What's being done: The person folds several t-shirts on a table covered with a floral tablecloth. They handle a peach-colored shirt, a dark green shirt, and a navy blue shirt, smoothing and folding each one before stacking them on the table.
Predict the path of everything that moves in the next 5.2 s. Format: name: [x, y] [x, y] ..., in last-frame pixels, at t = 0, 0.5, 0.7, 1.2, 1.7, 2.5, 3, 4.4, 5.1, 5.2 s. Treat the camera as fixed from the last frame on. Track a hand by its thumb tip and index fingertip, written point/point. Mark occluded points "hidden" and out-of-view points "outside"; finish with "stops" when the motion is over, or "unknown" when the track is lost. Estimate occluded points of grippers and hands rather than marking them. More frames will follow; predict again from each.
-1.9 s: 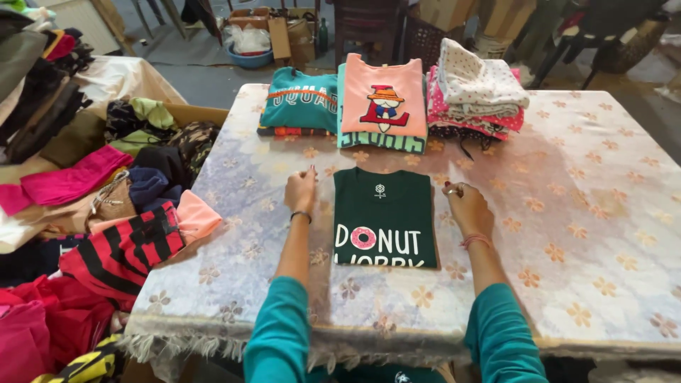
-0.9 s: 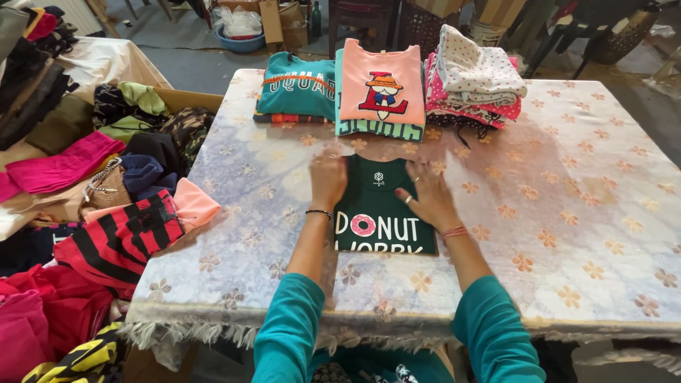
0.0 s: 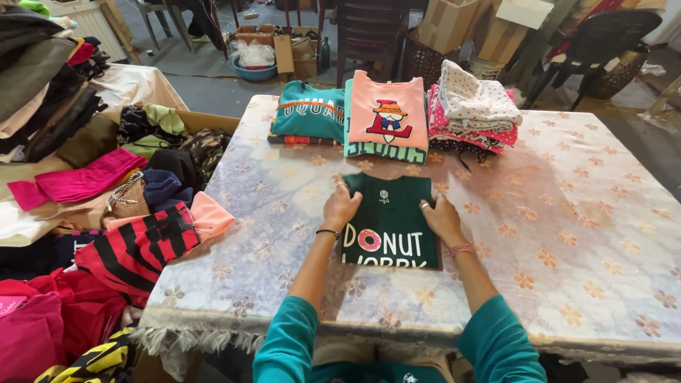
dark green DONUT WORRY t-shirt: [388, 221] [393, 215] [408, 137] [403, 83] stops
peach WOW t-shirt: [210, 216] [210, 216] [210, 216] [210, 216] [210, 216] [195, 211] [298, 173] [395, 163] [512, 152] [520, 160]
left hand: [358, 195]/[345, 192] [361, 228]/[362, 190] [367, 161]/[369, 116] [368, 130]/[350, 109] [364, 174]/[357, 153] [160, 197]/[159, 201] [335, 98]/[339, 83] [425, 80]/[419, 55] [426, 97]/[421, 93] [430, 86]/[436, 84]
right hand: [421, 202]/[433, 202] [427, 234]/[424, 196] [445, 172]/[452, 128] [431, 137]/[438, 114] [422, 178]/[437, 156] [422, 198]/[421, 189] [388, 218]/[399, 184] [416, 218]/[420, 212] [653, 188]/[659, 191] [647, 215]/[645, 224]

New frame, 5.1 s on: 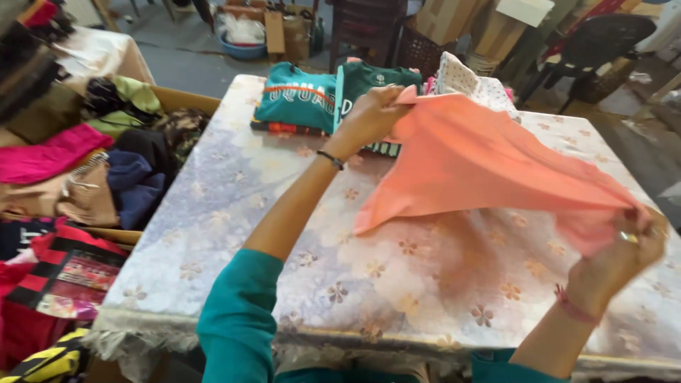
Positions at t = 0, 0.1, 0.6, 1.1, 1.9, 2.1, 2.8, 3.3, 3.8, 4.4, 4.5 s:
peach WOW t-shirt: [495, 165] [501, 174] [298, 222] [340, 232] [356, 215] [361, 214] [372, 226] [379, 234] [382, 241] stops
left hand: [411, 103]/[407, 96] [416, 91]/[422, 89] [227, 166]/[256, 171] [272, 191]/[263, 178] [340, 172]/[336, 163] [370, 213]/[362, 194] [313, 209]/[299, 195] [274, 278]/[266, 262] [314, 178]/[308, 169] [337, 191]/[323, 171] [324, 182]/[308, 167]
right hand: [628, 211]/[633, 216] [619, 240]/[616, 250] [362, 274]/[351, 258] [454, 219]/[446, 211] [443, 205]/[452, 191] [438, 204]/[450, 187] [439, 213]/[462, 188] [466, 202]/[466, 193] [459, 209]/[472, 199] [453, 204]/[464, 191] [452, 201]/[469, 190]

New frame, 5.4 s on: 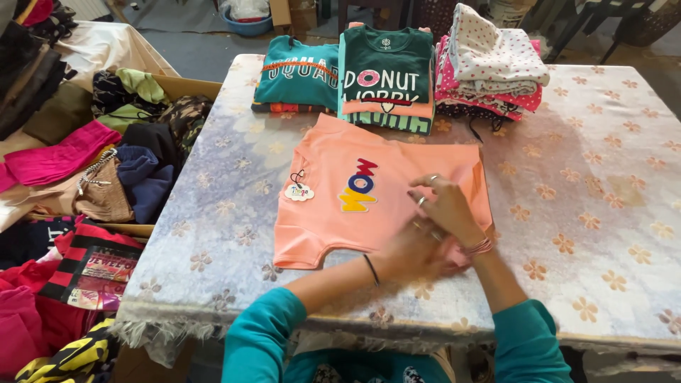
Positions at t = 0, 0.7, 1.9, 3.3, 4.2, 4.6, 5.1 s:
peach WOW t-shirt: [383, 194] [383, 198] [381, 193] [382, 192] [376, 192] [422, 271] [383, 202]
left hand: [453, 264]/[449, 226] [468, 294]/[475, 283] [316, 171]/[300, 147] unknown
right hand: [417, 192]/[414, 181] [484, 161]/[478, 162] [440, 189]/[451, 166] [438, 190]/[448, 164] [503, 249]/[495, 228] [577, 200]/[569, 198] [489, 161]/[484, 157]

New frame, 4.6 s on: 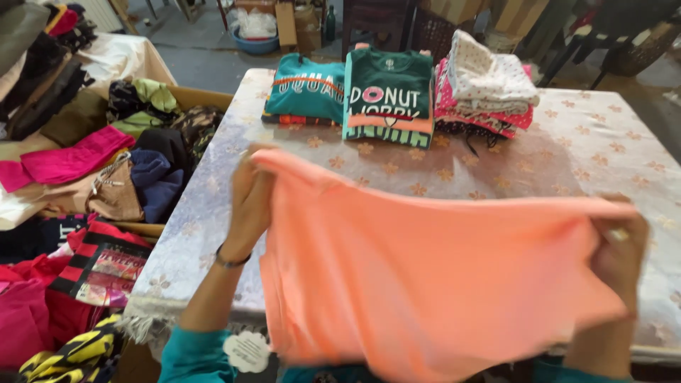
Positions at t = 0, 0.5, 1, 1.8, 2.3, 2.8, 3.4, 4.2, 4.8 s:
peach WOW t-shirt: [426, 277] [387, 213] [389, 215] [400, 227] [383, 226] [400, 219] [387, 246] [394, 228] [385, 223]
left hand: [268, 162]/[279, 157] [304, 152]/[294, 147] [319, 229]/[290, 235] [352, 185]/[337, 168] [329, 162]/[319, 157] [383, 250]/[377, 227] [334, 211]/[323, 192] [321, 132]/[318, 128] [384, 163]/[376, 162]
right hand: [574, 212]/[567, 210] [490, 175]/[485, 171] [466, 242]/[483, 207] [471, 210]/[475, 188] [458, 217]/[457, 214] [511, 267]/[505, 262] [489, 223]/[487, 215] [470, 164]/[472, 157] [486, 157]/[480, 161]

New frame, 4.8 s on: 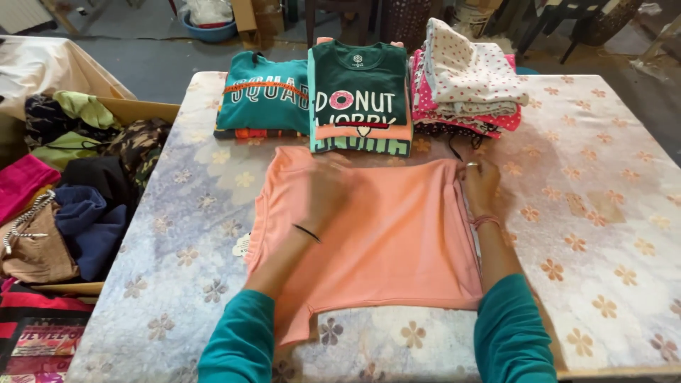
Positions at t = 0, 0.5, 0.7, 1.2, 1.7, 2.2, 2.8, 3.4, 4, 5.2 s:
peach WOW t-shirt: [367, 236] [360, 234] [360, 238] [358, 237] [367, 234] [377, 239] [379, 240] [374, 243] stops
left hand: [358, 180]/[350, 178] [470, 313]/[468, 292] [469, 321]/[467, 307] [475, 351]/[484, 311] [477, 360]/[490, 314] [311, 152]/[289, 145] [294, 146]/[285, 132] [287, 200]/[290, 199] [256, 189]/[249, 187] [314, 222]/[296, 187]
right hand: [471, 157]/[465, 161] [450, 172]/[456, 173] [456, 171]/[460, 173] [405, 194]/[406, 173] [422, 193]/[421, 166] [423, 193]/[423, 166] [453, 180]/[451, 164] [468, 198]/[461, 192] [474, 188]/[480, 178] [439, 218]/[441, 188]

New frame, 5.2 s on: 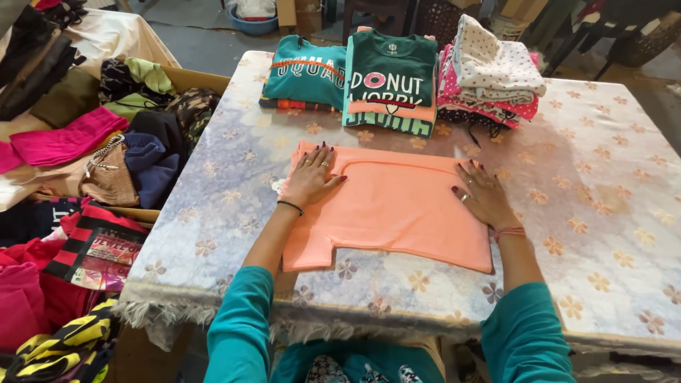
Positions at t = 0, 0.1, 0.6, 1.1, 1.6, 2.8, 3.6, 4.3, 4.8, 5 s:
peach WOW t-shirt: [394, 207] [393, 209] [395, 209] [392, 201] [394, 201] [391, 199] [336, 188] [343, 183] [382, 188] [390, 187]
left hand: [344, 180]/[330, 149] [344, 179]/[331, 149] [326, 271]/[328, 219] [300, 224]/[306, 220] [308, 210]/[296, 187] [483, 235]/[480, 231] [284, 204]/[284, 207] [294, 213]/[280, 189] [313, 190]/[314, 180] [334, 145]/[339, 145]
right hand: [454, 191]/[458, 165] [454, 192]/[459, 166] [475, 267]/[481, 225] [500, 258]/[490, 251] [490, 237]/[497, 221] [492, 165]/[493, 160] [309, 136]/[311, 138] [321, 213]/[318, 198] [423, 158]/[408, 151] [425, 161]/[421, 151]

